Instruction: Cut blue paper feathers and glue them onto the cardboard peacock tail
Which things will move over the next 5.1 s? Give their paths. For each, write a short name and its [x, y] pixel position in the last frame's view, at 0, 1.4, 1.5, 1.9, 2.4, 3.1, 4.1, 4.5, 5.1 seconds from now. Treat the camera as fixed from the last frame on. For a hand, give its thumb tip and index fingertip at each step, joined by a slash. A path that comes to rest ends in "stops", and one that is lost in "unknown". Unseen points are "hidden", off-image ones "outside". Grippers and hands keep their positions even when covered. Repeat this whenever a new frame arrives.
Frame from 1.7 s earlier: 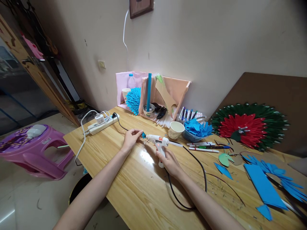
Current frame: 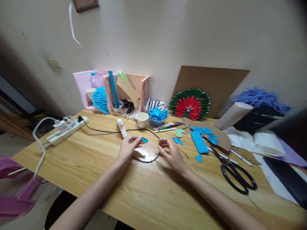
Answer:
small blue paper feather: [144, 140] [171, 144] [171, 144] [171, 144] [171, 144] stops
left hand: [143, 137]/[141, 138] [169, 142]/[165, 141] [168, 142]/[165, 141] [169, 142]/[165, 142] [170, 143]/[169, 141] [170, 143]/[168, 143] stops
right hand: [160, 146]/[159, 142] [174, 148]/[175, 146] [174, 148]/[175, 145] [174, 147]/[174, 145] [174, 147]/[174, 146] stops

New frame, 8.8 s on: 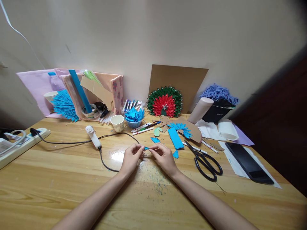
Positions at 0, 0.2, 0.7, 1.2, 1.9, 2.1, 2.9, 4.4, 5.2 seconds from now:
white hot glue gun: [93, 137] [93, 137] [93, 137] [93, 137] [93, 137] [93, 137] [93, 137] [89, 138] [93, 149]
small blue paper feather: [176, 154] [176, 154] [176, 154] [176, 154] [176, 154] [175, 155] [158, 153] [80, 145] [83, 148]
left hand: [145, 147]/[145, 149] [145, 146]/[145, 150] [144, 146]/[145, 150] [144, 144]/[143, 147] [142, 136]/[142, 134] [147, 141]/[150, 138] [160, 154]/[157, 158] [77, 144]/[79, 145] [80, 147]/[82, 147]
right hand: [151, 149]/[149, 150] [151, 149]/[150, 149] [151, 149]/[150, 150] [152, 147]/[150, 148] [179, 153]/[176, 151] [178, 153]/[177, 153] [158, 152]/[158, 151] [91, 142]/[91, 142] [97, 157]/[98, 159]

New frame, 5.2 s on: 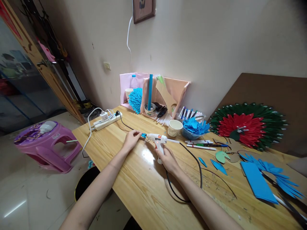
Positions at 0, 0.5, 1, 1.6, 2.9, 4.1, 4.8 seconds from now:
white hot glue gun: [157, 141] [158, 142] [158, 141] [158, 141] [160, 140] [155, 132] [155, 132]
small blue paper feather: [143, 135] [144, 136] [144, 135] [143, 135] [140, 132] [200, 158] [199, 160]
left hand: [142, 133]/[142, 134] [143, 134]/[143, 135] [143, 133]/[143, 134] [143, 133]/[142, 134] [140, 130]/[139, 131] [197, 152]/[194, 154] [196, 157]/[193, 158]
right hand: [156, 149]/[155, 151] [157, 149]/[154, 150] [157, 149]/[154, 147] [156, 148]/[154, 149] [157, 146]/[155, 146] [205, 164]/[207, 161] [202, 166]/[205, 163]

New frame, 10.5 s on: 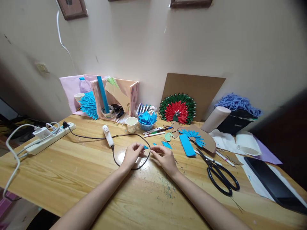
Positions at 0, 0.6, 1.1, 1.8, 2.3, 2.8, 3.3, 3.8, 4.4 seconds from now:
small blue paper feather: [146, 148] [148, 149] [148, 149] [149, 149] [148, 142] [153, 141] stops
left hand: [145, 145]/[144, 148] [148, 146]/[147, 150] [147, 145]/[146, 149] [148, 146]/[147, 150] [147, 139]/[147, 143] [150, 134]/[149, 136] [158, 149]/[159, 152] [157, 149]/[158, 153] [158, 153]/[159, 152]
right hand: [152, 151]/[151, 149] [152, 151]/[151, 151] [152, 151]/[151, 150] [153, 151]/[151, 152] [169, 138]/[167, 138] [171, 141]/[170, 141] [168, 144]/[167, 145] [169, 144]/[168, 144] [175, 143]/[172, 143]

